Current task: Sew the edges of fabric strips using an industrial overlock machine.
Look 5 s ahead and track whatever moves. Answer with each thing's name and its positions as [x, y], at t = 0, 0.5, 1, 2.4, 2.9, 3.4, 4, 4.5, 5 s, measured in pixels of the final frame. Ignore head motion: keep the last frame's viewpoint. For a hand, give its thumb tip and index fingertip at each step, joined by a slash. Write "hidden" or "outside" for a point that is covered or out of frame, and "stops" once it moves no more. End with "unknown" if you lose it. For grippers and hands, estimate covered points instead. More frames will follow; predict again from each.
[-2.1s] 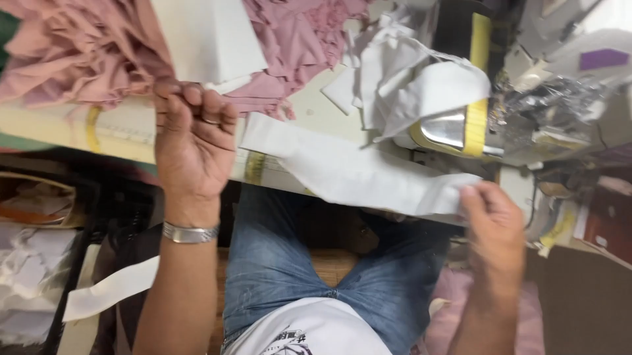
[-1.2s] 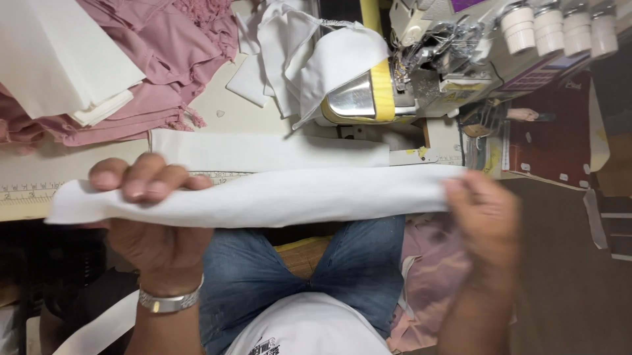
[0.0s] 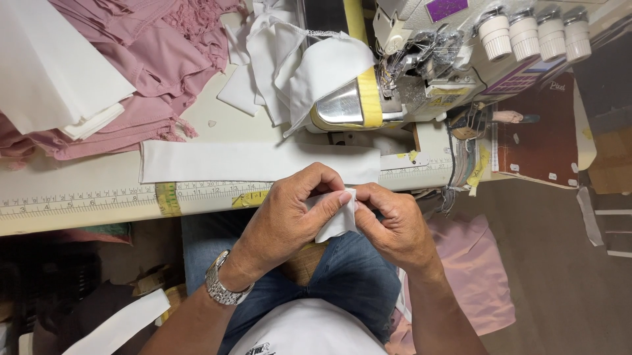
white fabric strip: [339, 219] [356, 193] [380, 123] [331, 83] stops
white fabric strip: [259, 162] [259, 162] [259, 162] [266, 187] [263, 190] [266, 190] [356, 234] [342, 238] [394, 159]
left hand: [346, 194]/[341, 195] [352, 177]/[355, 159] [385, 101]/[383, 108] [378, 191]/[373, 189] [374, 191]/[372, 189] [93, 198]/[101, 159] [358, 212]/[356, 213] [350, 212]/[340, 213] [391, 147]/[396, 142]
right hand: [355, 205]/[342, 201] [379, 176]/[363, 177] [402, 126]/[408, 119] [418, 192]/[414, 187] [384, 184]/[376, 183] [417, 165]/[410, 170] [361, 213]/[351, 207] [362, 216]/[348, 210] [408, 149]/[403, 142]

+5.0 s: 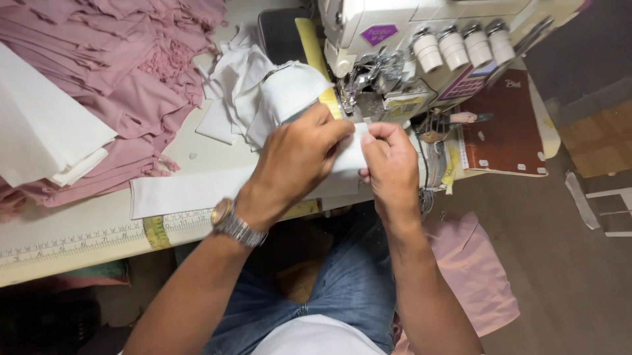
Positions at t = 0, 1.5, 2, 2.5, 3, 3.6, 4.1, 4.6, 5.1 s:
white fabric strip: [350, 150] [293, 101] [293, 101] [293, 101] [293, 101] [293, 101] [293, 101] hidden hidden
white fabric strip: [222, 189] [244, 214] [298, 198] [197, 236] [312, 248] [312, 246] [354, 165] [341, 157] [295, 119]
left hand: [345, 140]/[350, 135] [353, 202]/[350, 204] [285, 210]/[286, 176] [123, 228]/[110, 213] [332, 225]/[324, 227] [327, 220]/[320, 213] [349, 153]/[351, 152] [333, 132]/[334, 136] [303, 151]/[306, 148]
right hand: [364, 141]/[361, 137] [400, 189]/[398, 185] [342, 183]/[339, 194] [346, 192]/[351, 206] [330, 222]/[323, 220] [329, 230]/[313, 225] [367, 156]/[367, 145] [359, 155]/[364, 152] [402, 210]/[399, 203]

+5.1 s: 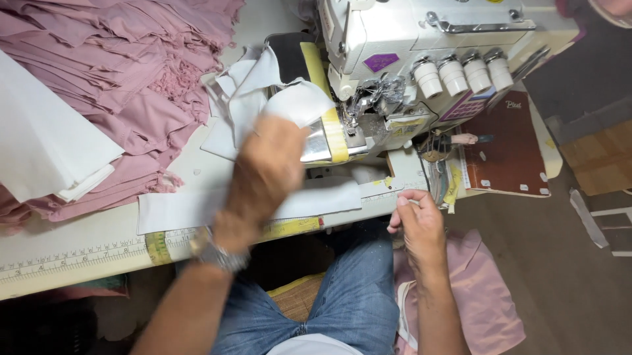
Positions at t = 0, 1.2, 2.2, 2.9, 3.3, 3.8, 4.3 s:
white fabric strip: [212, 208] [250, 201] [333, 233] [323, 234] [335, 215] [351, 148] [311, 100]
left hand: [306, 132]/[308, 130] [339, 196]/[340, 183] [331, 219]/[338, 218] [334, 214]/[323, 215] [334, 200]/[333, 180] [346, 128]/[347, 132] [305, 93]/[308, 92]
right hand: [398, 197]/[396, 191] [341, 187]/[340, 189] [343, 214]/[339, 217] [341, 222]/[330, 219] [356, 197]/[342, 198] [365, 145]/[368, 139] [361, 173]/[366, 175]

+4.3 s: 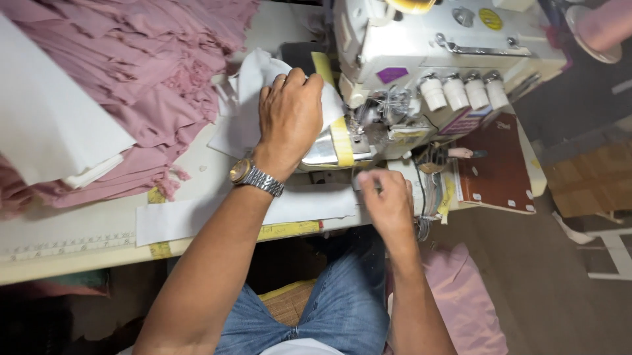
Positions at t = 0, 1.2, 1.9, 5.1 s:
white fabric strip: [321, 99] [298, 116] [298, 116] hidden
white fabric strip: [276, 205] [331, 228] [324, 235] [311, 109]
left hand: [314, 93]/[316, 92] [323, 214]/[327, 214] [330, 215]/[334, 202] unknown
right hand: [362, 173]/[366, 176] [340, 214]/[334, 216] [337, 223]/[329, 220] [203, 207]/[230, 136]

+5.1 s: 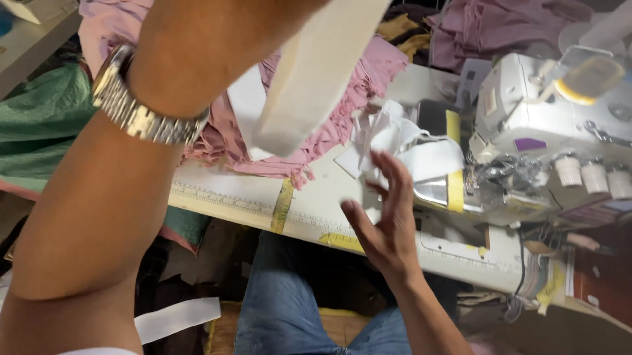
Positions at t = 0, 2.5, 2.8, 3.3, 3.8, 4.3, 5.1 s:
stack of white fabric strips: [247, 106] [293, 116] [310, 204] [386, 219] stops
white fabric strip: hidden hidden hidden hidden [360, 214] [356, 223] [391, 244]
right hand: [345, 210]/[380, 166] [334, 216]/[367, 157] [405, 288]/[398, 267] [467, 247]/[469, 242] [492, 258]/[500, 249] [510, 277]/[492, 276] [472, 259]/[464, 252]

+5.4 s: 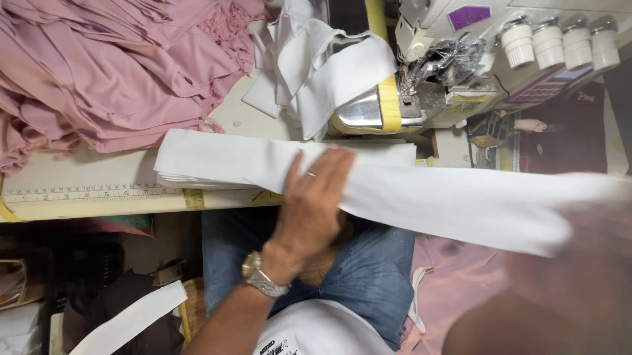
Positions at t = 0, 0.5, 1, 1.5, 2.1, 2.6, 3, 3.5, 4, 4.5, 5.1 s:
white fabric strip: [425, 197] [312, 192] [366, 219] [358, 219] [366, 210] [399, 127] [394, 121] [354, 78] stops
white fabric strip: [232, 155] [232, 155] [232, 155] [232, 155] [232, 155] [232, 155] [232, 155] [232, 155] [277, 176] [331, 163] [372, 219]
left hand: [325, 195]/[353, 153] [225, 187]/[240, 193] [384, 199]/[379, 197] [374, 195]/[375, 178] [366, 184]/[366, 179] [406, 107]/[409, 108] [400, 97]/[400, 101] [338, 69]/[342, 50] [407, 182]/[402, 181] [234, 163]/[250, 130] [367, 203]/[378, 201]
right hand: [537, 199]/[597, 192] [393, 190]/[392, 194] [383, 202]/[378, 200] [381, 205]/[368, 199] [387, 206]/[371, 191] [421, 136]/[423, 129] [416, 128]/[422, 126] [441, 171]/[439, 170] [463, 190]/[455, 188] [459, 158]/[443, 165] [391, 196]/[381, 198]

